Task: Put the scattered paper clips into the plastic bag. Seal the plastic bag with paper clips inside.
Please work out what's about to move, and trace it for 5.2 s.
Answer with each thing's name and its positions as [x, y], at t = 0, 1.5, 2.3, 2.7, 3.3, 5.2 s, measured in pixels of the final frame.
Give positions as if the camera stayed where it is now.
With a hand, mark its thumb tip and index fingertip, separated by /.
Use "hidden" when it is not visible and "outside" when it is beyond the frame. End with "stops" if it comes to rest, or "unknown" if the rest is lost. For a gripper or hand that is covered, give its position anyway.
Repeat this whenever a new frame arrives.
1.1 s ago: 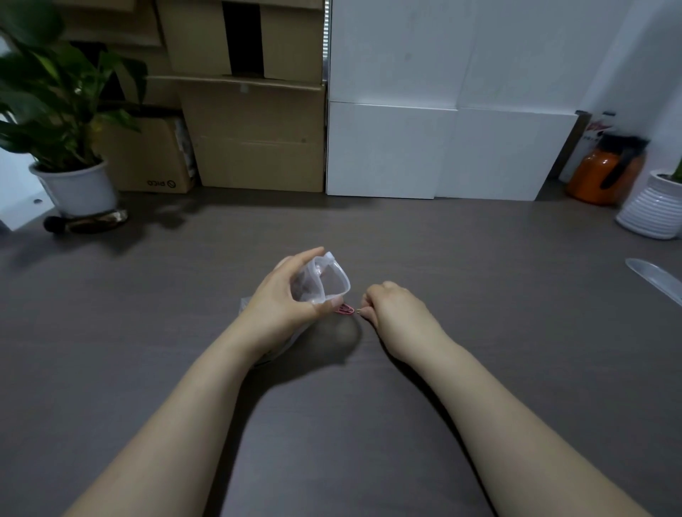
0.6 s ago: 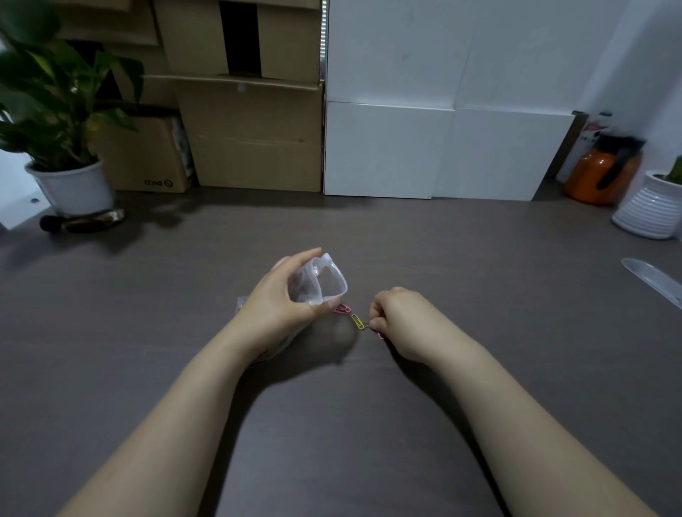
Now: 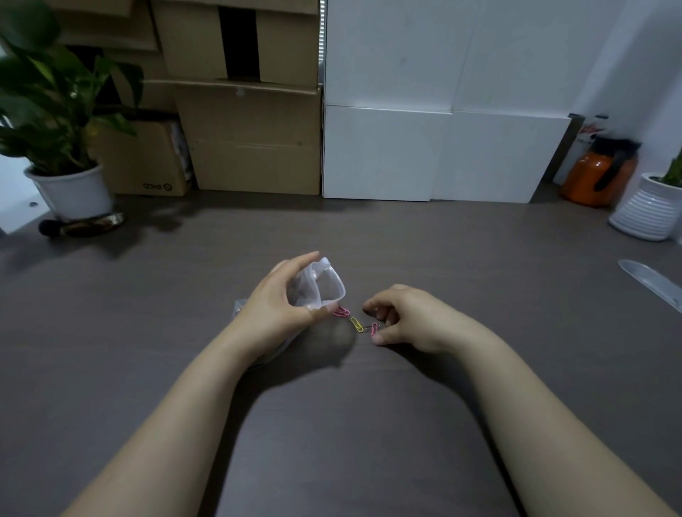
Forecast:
bunch of colored paper clips: [359, 323] [373, 300] [368, 323] [370, 320] [373, 322] hidden
left hand: [337, 300]/[322, 251] [334, 308]/[323, 257] [336, 310]/[324, 258] [337, 311]/[325, 260] [339, 313]/[326, 259] [343, 303]/[327, 234]
right hand: [372, 339]/[364, 307] [373, 297]/[378, 306] [363, 320]/[380, 318] [369, 319]/[388, 325] [367, 321]/[384, 325] [308, 275]/[321, 277]

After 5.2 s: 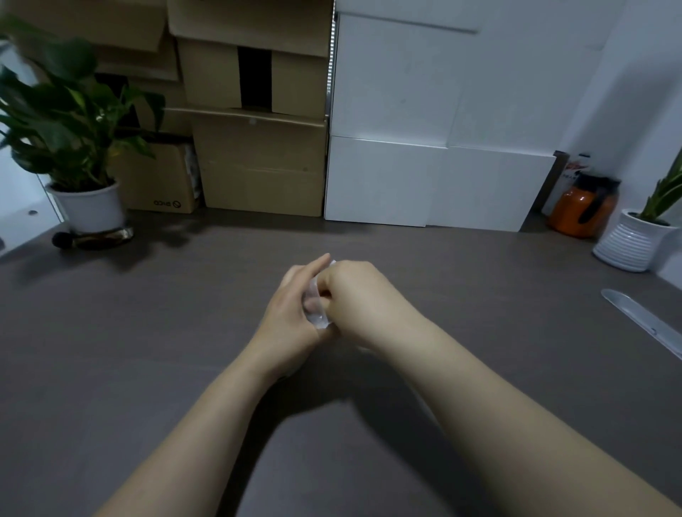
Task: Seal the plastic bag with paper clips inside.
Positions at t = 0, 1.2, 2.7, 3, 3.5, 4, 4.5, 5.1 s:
clear plastic zip bag: [314, 314] [370, 333] [360, 346] [370, 335] [366, 351] [364, 332] [357, 351] [347, 373]
left hand: [344, 322]/[331, 257] [328, 273]/[330, 266] [344, 282]/[352, 284] [334, 282]/[338, 284] [332, 284]/[352, 282] [318, 271]/[339, 276] [308, 268]/[322, 280] [344, 345]/[345, 312]
right hand: [313, 295]/[325, 297] [396, 282]/[397, 273] [403, 279]/[386, 283] [410, 276]/[404, 272] [331, 264]/[327, 267] [416, 272]/[417, 273] [380, 326]/[379, 349] [348, 355]/[358, 318]

